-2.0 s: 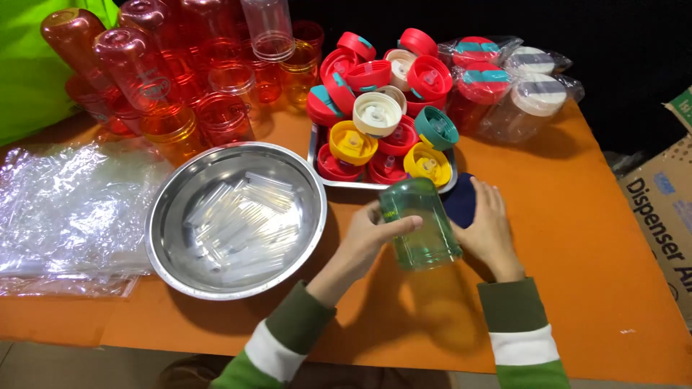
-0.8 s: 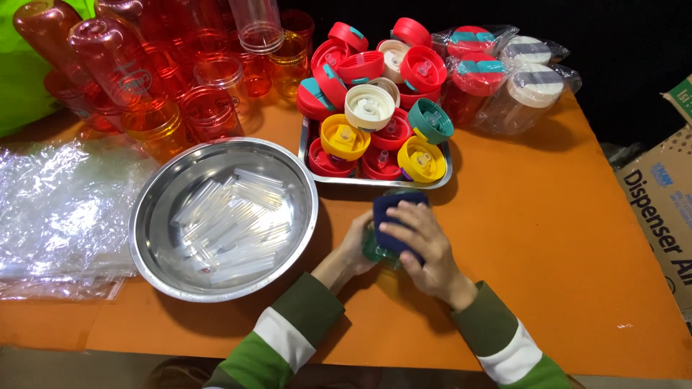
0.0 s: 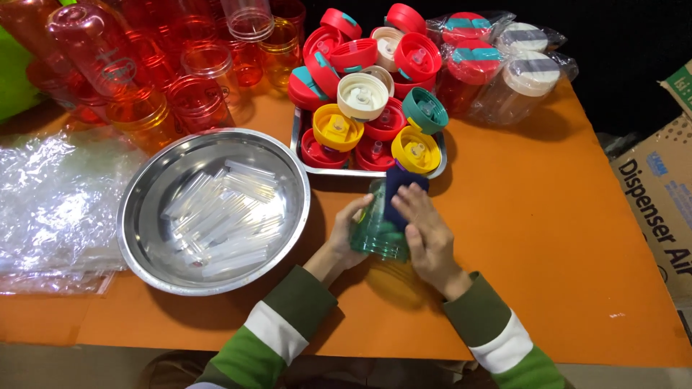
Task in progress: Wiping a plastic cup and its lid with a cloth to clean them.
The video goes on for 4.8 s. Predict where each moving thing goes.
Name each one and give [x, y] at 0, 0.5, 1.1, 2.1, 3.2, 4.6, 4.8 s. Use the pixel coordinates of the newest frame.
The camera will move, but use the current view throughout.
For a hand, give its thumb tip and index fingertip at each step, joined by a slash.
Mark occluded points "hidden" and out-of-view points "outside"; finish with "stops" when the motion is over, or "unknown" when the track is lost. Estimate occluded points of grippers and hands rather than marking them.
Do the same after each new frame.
green transparent plastic cup: [383, 224] [380, 220] [378, 220] [384, 212] [399, 215] [399, 232] [399, 230]
navy blue cloth: [403, 192] [413, 210] [407, 207] [414, 218] [428, 209] [416, 205] [427, 198]
left hand: [373, 192]/[393, 202] [371, 192]/[396, 203] [365, 192]/[394, 197] [352, 189]/[384, 189] [415, 243]/[409, 202] [386, 219]/[390, 175] [380, 213]/[396, 177]
right hand: [411, 225]/[393, 199] [410, 239]/[411, 208] [397, 234]/[406, 182] [383, 270]/[418, 195] [400, 240]/[433, 195] [431, 275]/[399, 218] [434, 265]/[417, 196]

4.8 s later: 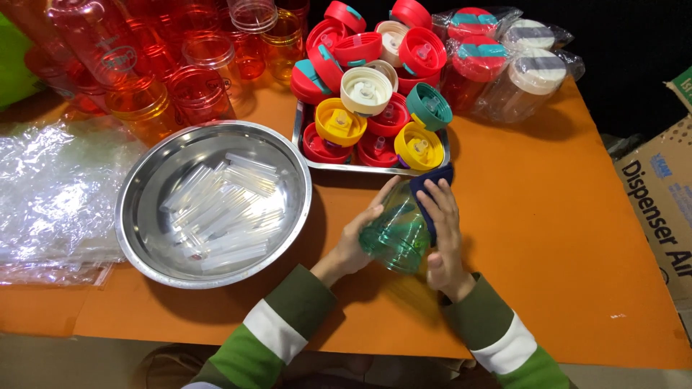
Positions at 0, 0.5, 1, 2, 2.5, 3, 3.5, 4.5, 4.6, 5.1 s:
green transparent plastic cup: [401, 227] [394, 220] [392, 217] [387, 209] [391, 221] [389, 223] [395, 232] [388, 227] [383, 222] [395, 236]
navy blue cloth: [431, 194] [432, 192] [431, 187] [423, 207] [402, 211] [419, 219] [425, 193] [416, 204] [414, 212] [398, 222]
left hand: [383, 209]/[400, 173] [375, 193]/[398, 194] [375, 188]/[395, 175] [363, 189]/[381, 165] [382, 200]/[392, 184] [402, 212]/[395, 190] [389, 193]/[403, 205] [393, 203]/[399, 189] [371, 188]/[394, 187] [380, 202]/[395, 194]
right hand: [436, 263]/[421, 192] [426, 252]/[422, 189] [432, 230]/[426, 179] [378, 250]/[432, 180] [401, 249]/[379, 225] [393, 242]/[421, 194] [422, 252]/[408, 195] [414, 259]/[415, 191] [403, 276]/[413, 198] [395, 302]/[366, 240]

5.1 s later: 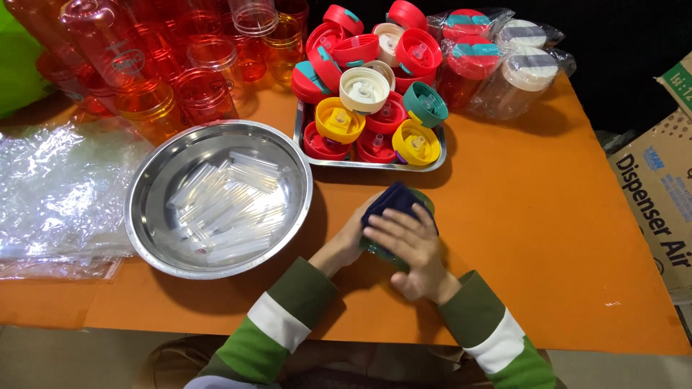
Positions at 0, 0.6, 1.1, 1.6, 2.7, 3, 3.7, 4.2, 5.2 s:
green transparent plastic cup: [394, 229] [374, 195] [409, 219] [394, 202] [401, 222] [389, 215] [380, 208] [387, 226] [395, 233]
navy blue cloth: [395, 213] [399, 215] [408, 179] [422, 213] [434, 192] [398, 203] [399, 207] [391, 211] [416, 193]
left hand: [378, 196]/[393, 188] [368, 184]/[358, 161] [418, 256]/[391, 185] [403, 232]/[364, 169] [388, 202]/[403, 187] [385, 204]/[396, 191] [369, 189]/[391, 199] [377, 192]/[398, 209] [399, 205]/[411, 202]
right hand: [393, 288]/[365, 231] [387, 266]/[395, 196] [453, 217]/[417, 179] [410, 270]/[435, 201] [435, 246]/[431, 186] [398, 288]/[384, 212] [390, 280]/[385, 217] [389, 301]/[371, 230] [402, 290]/[402, 205]

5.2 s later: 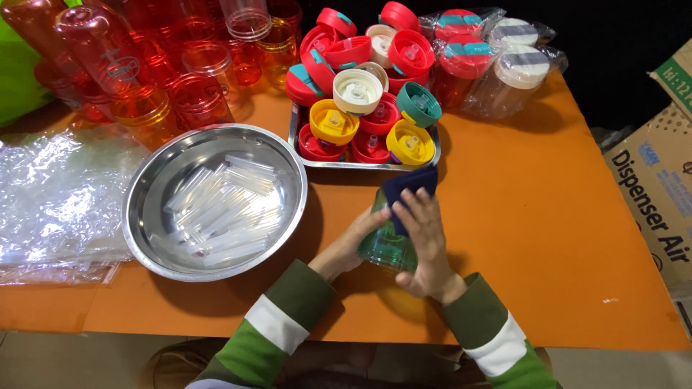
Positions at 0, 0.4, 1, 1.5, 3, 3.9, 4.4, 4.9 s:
green transparent plastic cup: [391, 232] [388, 226] [389, 227] [390, 229] [402, 198] [420, 230] [389, 217] [379, 204]
navy blue cloth: [410, 192] [415, 192] [424, 188] [409, 190] [431, 203] [442, 197] [416, 208] [406, 208]
left hand: [394, 205]/[406, 201] [375, 191]/[403, 214] [377, 189]/[407, 209] [379, 196]/[406, 219] [400, 208]/[399, 189] [401, 221]/[405, 207] [374, 191]/[374, 188] [348, 177]/[354, 191]
right hand: [397, 288]/[396, 204] [410, 280]/[405, 201] [415, 268]/[418, 193] [415, 262]/[396, 201] [418, 233]/[419, 206] [492, 209]/[452, 183] [402, 237]/[412, 208] [395, 235]/[392, 212]

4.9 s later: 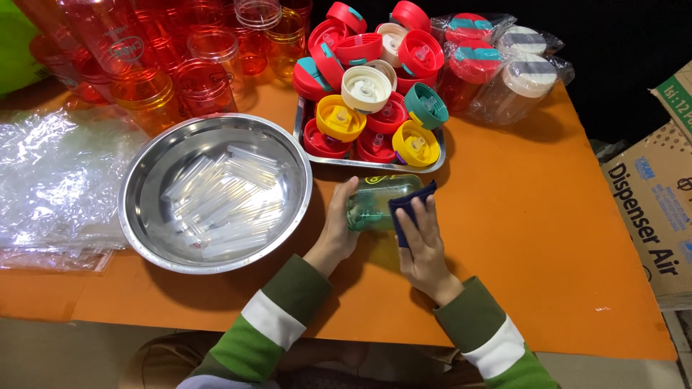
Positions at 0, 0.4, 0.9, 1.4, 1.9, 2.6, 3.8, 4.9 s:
green transparent plastic cup: [384, 203] [394, 223] [385, 229] [398, 240] [396, 236] [399, 213] [422, 203] [384, 220]
navy blue cloth: [411, 209] [422, 206] [396, 217] [396, 201] [404, 207] [436, 209] [410, 207] [402, 214]
left hand: [355, 174]/[359, 189] [383, 194]/[379, 192] [386, 201]/[381, 180] [393, 213]/[390, 187] [391, 219]/[389, 186] [367, 192]/[374, 186] [381, 200]/[391, 199] [383, 225]/[380, 184]
right hand: [398, 235]/[398, 212] [436, 241]/[423, 197] [409, 236]/[385, 212] [403, 215]/[377, 199] [417, 219]/[387, 208] [432, 241]/[436, 204] [388, 246]/[379, 214] [411, 240]/[393, 211]

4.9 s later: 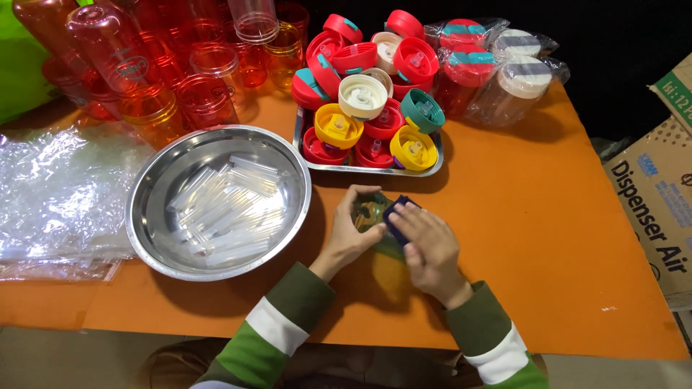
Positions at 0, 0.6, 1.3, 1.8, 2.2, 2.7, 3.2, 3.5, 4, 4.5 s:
green transparent plastic cup: [383, 225] [404, 255] [402, 225] [388, 213] [390, 222] [397, 216] [399, 202] [393, 221] [369, 197] [377, 203]
navy blue cloth: [399, 218] [404, 223] [429, 232] [424, 219] [428, 218] [437, 201] [422, 208] [430, 223] [424, 214] [400, 241]
left hand: [383, 229]/[378, 189] [387, 220]/[397, 213] [383, 214]/[381, 185] [354, 197]/[364, 188] [364, 201]/[375, 194] [385, 201]/[378, 191] [402, 214]/[377, 207] [390, 190]/[398, 203] [351, 170]/[369, 181] [358, 179]/[373, 193]
right hand: [409, 244]/[391, 215] [416, 233]/[381, 210] [434, 204]/[420, 204] [408, 243]/[409, 217] [420, 248]/[423, 211] [423, 222]/[426, 186] [418, 231]/[414, 196] [426, 227]/[438, 198] [425, 230]/[420, 217] [386, 258]/[409, 242]

